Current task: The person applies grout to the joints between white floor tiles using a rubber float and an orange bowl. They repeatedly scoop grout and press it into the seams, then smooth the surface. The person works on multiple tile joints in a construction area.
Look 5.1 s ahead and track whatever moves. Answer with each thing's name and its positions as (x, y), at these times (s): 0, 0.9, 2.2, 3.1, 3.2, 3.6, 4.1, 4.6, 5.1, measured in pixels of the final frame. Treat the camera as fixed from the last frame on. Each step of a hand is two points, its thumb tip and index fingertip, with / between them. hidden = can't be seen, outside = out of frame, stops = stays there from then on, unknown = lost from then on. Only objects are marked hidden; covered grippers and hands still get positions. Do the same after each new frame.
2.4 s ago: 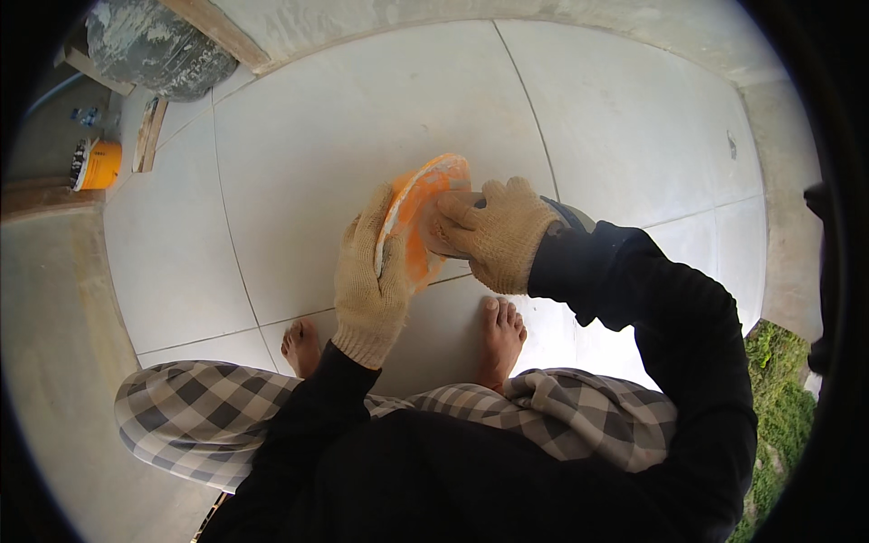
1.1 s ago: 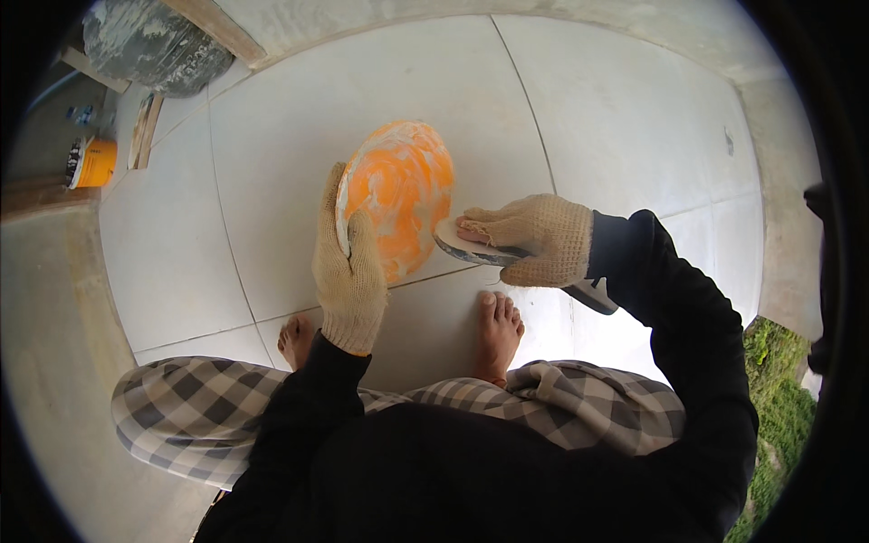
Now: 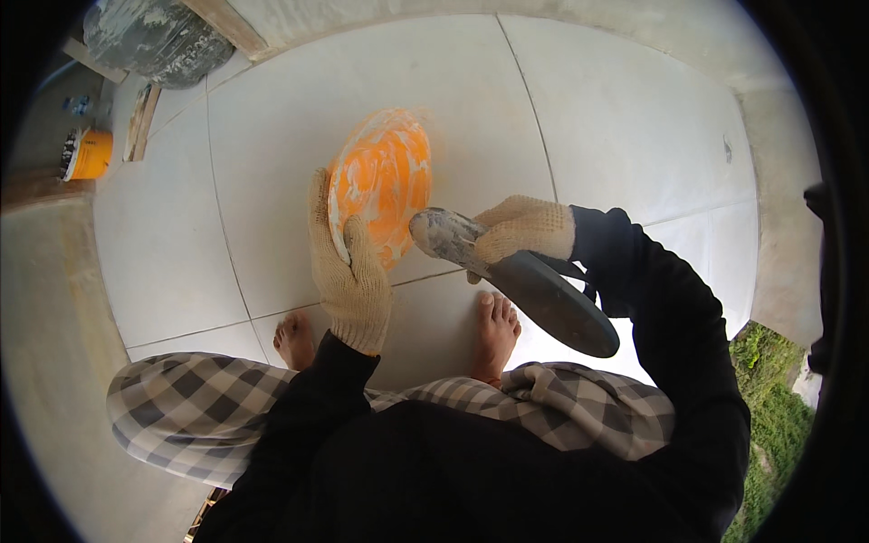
orange plastic bowl: (382, 190) (385, 222) (468, 248) (430, 211) (405, 207) (415, 217) (407, 212) (376, 196) (399, 214)
rubber flip-flop: (519, 278) (595, 293) (540, 307) (522, 309) (533, 283) (533, 264) (482, 281) (537, 280) (488, 268)
left hand: (351, 214)/(323, 181) (346, 229)/(347, 223) (438, 250)/(428, 212) (394, 217)/(373, 189) (375, 216)/(361, 197) (398, 234)/(384, 211) (392, 241)/(359, 210) (368, 235)/(332, 219) (396, 254)/(355, 224)
right hand: (474, 252)/(453, 253) (611, 244)/(582, 243) (470, 282)/(462, 287) (498, 287)/(478, 285) (527, 245)/(493, 257) (522, 264)/(500, 226) (485, 307)/(457, 269) (549, 259)/(512, 244) (486, 296)/(465, 250)

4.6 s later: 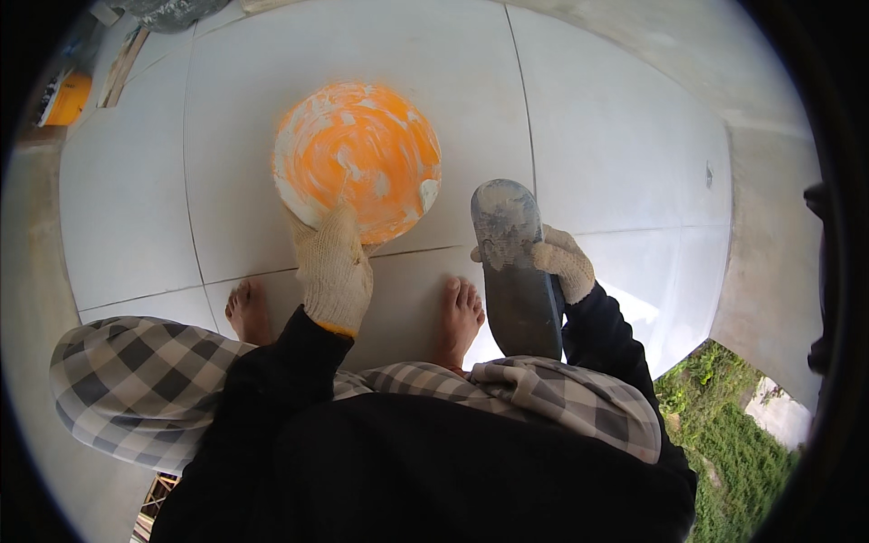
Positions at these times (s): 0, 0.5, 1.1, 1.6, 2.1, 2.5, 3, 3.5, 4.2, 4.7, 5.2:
orange plastic bowl: (357, 163) (379, 185) (363, 173) (360, 166) (435, 183) (408, 147) (347, 154) (358, 163) (368, 159) stops
rubber flip-flop: (517, 271) (467, 253) (502, 259) (534, 258) (509, 290) (491, 317) (589, 290) (559, 280) (583, 248) (589, 264) (558, 267)
left hand: (344, 204)/(307, 183) (372, 227)/(330, 191) (361, 217)/(323, 190) (357, 211)/(299, 172) (412, 222)/(405, 156) (380, 198)/(332, 140) (339, 201)/(284, 175) (349, 203)/(298, 175) (359, 202)/(312, 167) (354, 194)/(310, 166) (349, 200)/(307, 169)
right hand: (534, 252)/(494, 231) (460, 282)/(446, 231) (506, 238)/(482, 208) (513, 240)/(507, 191) (456, 252)/(441, 210) (446, 301)/(426, 281) (600, 266)/(570, 248) (541, 274)/(535, 238) (553, 248)/(539, 226) (545, 262)/(534, 246) (547, 256)/(541, 219)

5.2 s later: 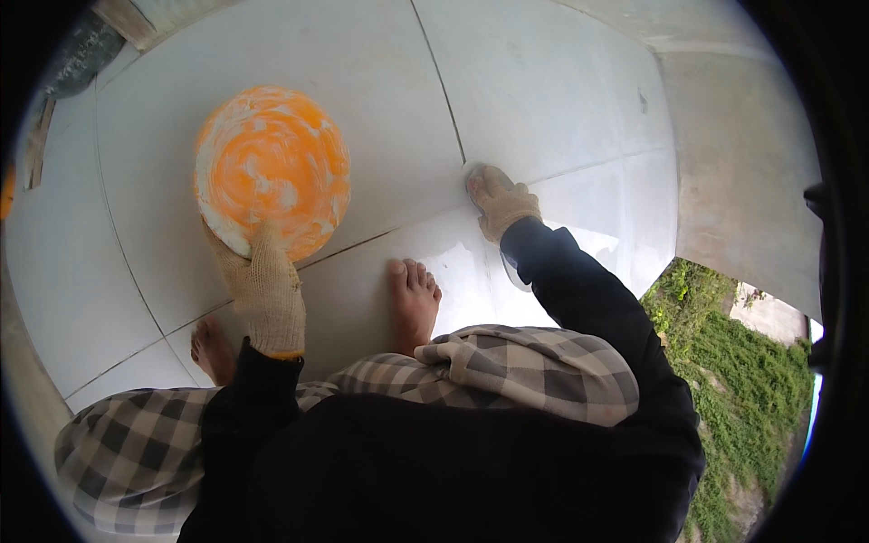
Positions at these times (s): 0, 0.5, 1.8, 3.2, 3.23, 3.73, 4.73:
orange plastic bowl: (272, 174) (287, 173) (292, 178) (273, 183) (273, 182) (282, 189) (307, 204)
rubber flip-flop: (500, 225) (498, 186) (484, 188) (515, 245) (516, 248) (485, 185) (430, 227)
left hand: (264, 220)/(219, 199) (283, 214)/(232, 187) (279, 220)/(232, 190) (270, 216)/(224, 197) (268, 216)/(222, 197) (273, 224)/(234, 203) (304, 233)/(267, 205)
right hand: (486, 217)/(472, 181) (481, 191)/(463, 160) (454, 154)/(444, 132) (488, 223)/(478, 195) (493, 226)/(482, 203) (468, 181)/(456, 170) (426, 247)/(379, 199)

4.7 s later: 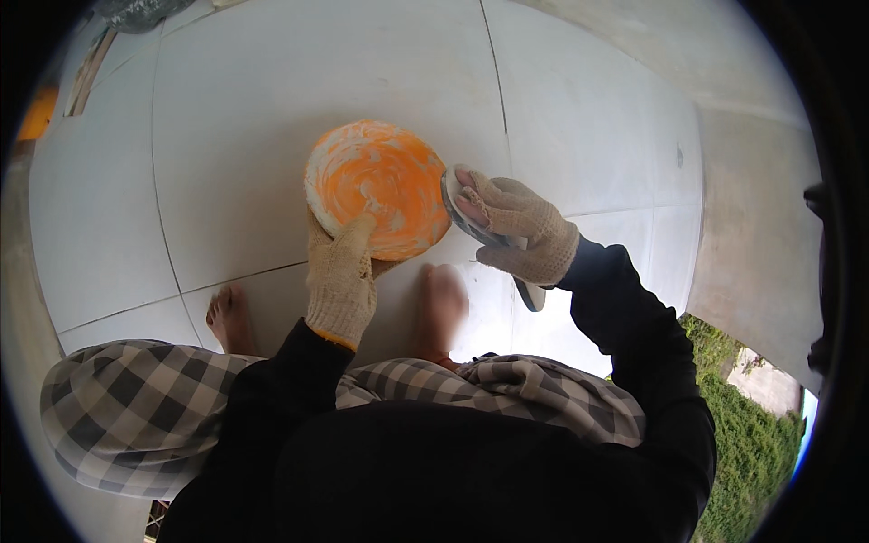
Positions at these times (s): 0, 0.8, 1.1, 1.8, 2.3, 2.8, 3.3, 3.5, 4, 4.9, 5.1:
orange plastic bowl: (377, 190) (364, 166) (371, 176) (376, 170) (390, 166) (402, 171) (329, 168) (320, 155) (328, 165) stops
rubber flip-flop: (494, 238) (540, 270) (496, 252) (513, 250) (501, 284) (523, 257) (567, 224) (576, 182) (578, 172) (560, 176) (558, 152)
left hand: (372, 217)/(333, 183) (358, 193)/(311, 153) (366, 197)/(322, 163) (369, 190)/(323, 150) (381, 203)/(339, 149) (381, 194)/(346, 151) (318, 190)/(296, 177) (308, 182)/(290, 175) (235, 229)/(197, 239) (253, 233)/(209, 231) (248, 235)/(205, 233)
right hand: (485, 256)/(453, 201) (535, 222)/(489, 225) (484, 265)/(461, 210) (482, 239)/(461, 201) (468, 262)/(452, 257) (480, 215)/(474, 228) (555, 194)/(535, 177) (566, 170)/(544, 137) (560, 183)/(527, 164) (550, 169)/(530, 136) (546, 166)/(516, 138)

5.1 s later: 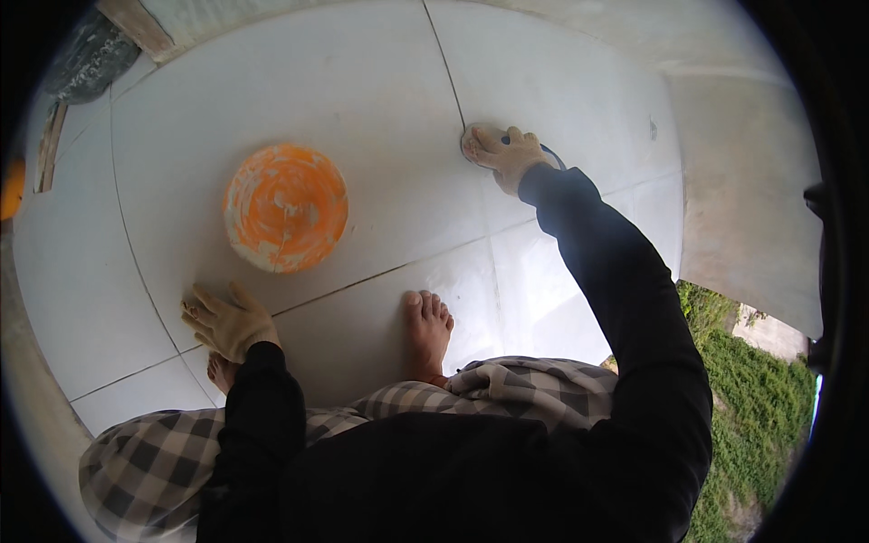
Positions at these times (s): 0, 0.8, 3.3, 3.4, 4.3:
orange plastic bowl: (285, 208) (285, 208) (285, 208) (285, 208) (283, 230)
rubber flip-flop: (515, 152) (524, 240) (391, 207) (385, 210) (438, 276)
right hand: (505, 168)/(471, 146) (501, 221)/(491, 199) (407, 200)/(390, 189) (409, 217)/(381, 209) (446, 299)/(391, 263)

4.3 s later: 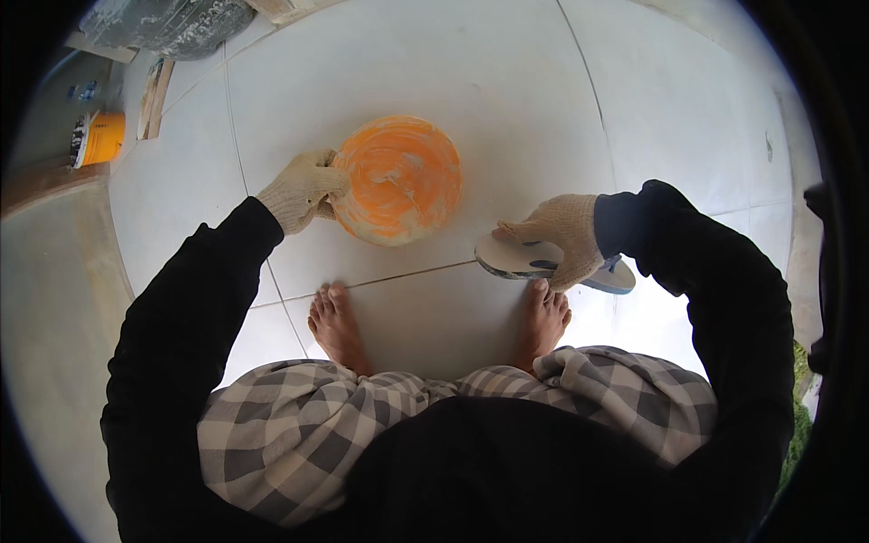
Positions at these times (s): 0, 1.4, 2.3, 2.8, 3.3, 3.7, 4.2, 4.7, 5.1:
orange plastic bowl: (396, 179) (362, 146) (400, 136) (325, 117) (319, 122) (292, 109) (252, 105) (255, 97) (256, 105)
rubber flip-flop: (554, 262) (535, 147) (538, 123) (609, 236) (518, 222) (594, 296) (566, 314) (562, 327) (565, 300)
left hand: (348, 183)/(357, 170) (340, 153)/(335, 129) (380, 143)/(365, 117) (312, 140)/(326, 128) (306, 142)/(313, 126) (275, 137)/(284, 117) (243, 133)/(244, 118) (247, 128)/(243, 113) (249, 136)/(245, 121)
right hand: (557, 289)/(507, 238) (509, 179)/(469, 173) (466, 163)/(433, 146) (577, 202)/(551, 190) (473, 207)/(465, 195) (554, 285)/(550, 268) (551, 280)/(569, 236) (541, 297)/(552, 256) (549, 261)/(553, 245)

